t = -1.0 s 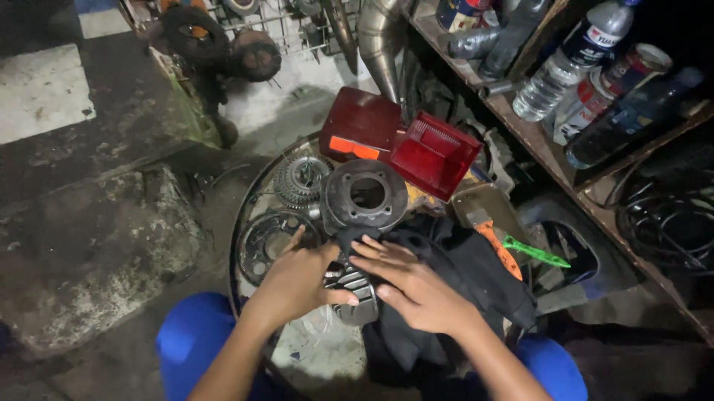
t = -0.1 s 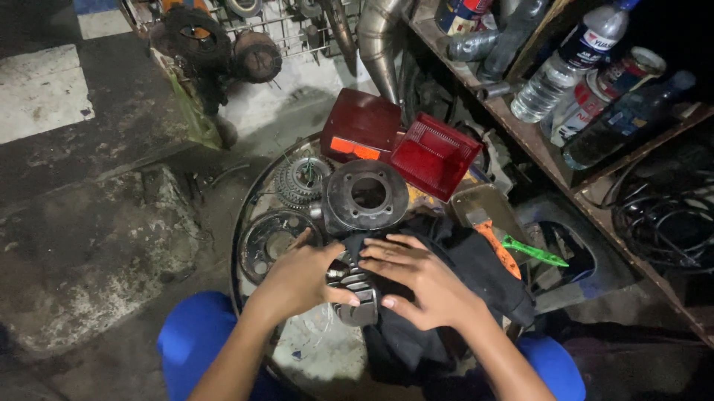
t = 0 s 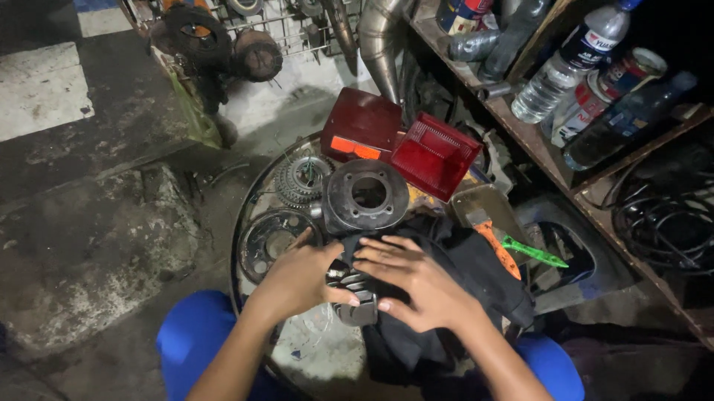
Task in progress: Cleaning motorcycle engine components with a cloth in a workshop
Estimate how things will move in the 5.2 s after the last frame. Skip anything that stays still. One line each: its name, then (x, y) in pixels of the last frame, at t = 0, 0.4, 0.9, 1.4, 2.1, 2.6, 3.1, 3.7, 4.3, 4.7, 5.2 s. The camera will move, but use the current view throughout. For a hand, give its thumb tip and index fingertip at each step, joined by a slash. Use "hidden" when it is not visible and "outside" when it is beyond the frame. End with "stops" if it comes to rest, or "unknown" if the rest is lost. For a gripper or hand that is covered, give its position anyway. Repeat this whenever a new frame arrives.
right hand: (374, 303)/(354, 266) (383, 298)/(360, 267) (389, 291)/(363, 266) (384, 299)/(358, 264) (379, 305)/(356, 257) (382, 315)/(357, 274) (389, 333)/(368, 274) (384, 299)/(369, 255) (375, 359)/(372, 296) (377, 306)/(369, 258) (381, 354)/(371, 292)

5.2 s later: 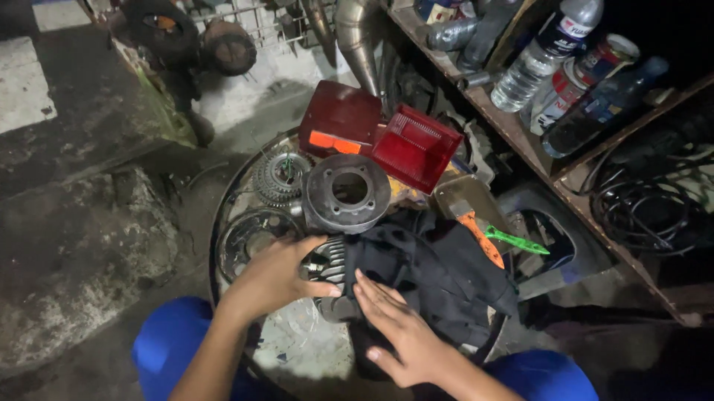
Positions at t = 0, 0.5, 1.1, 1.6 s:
right hand: (366, 352)/(355, 289) (368, 316)/(354, 258) (379, 364)/(362, 299) (371, 329)/(352, 270)

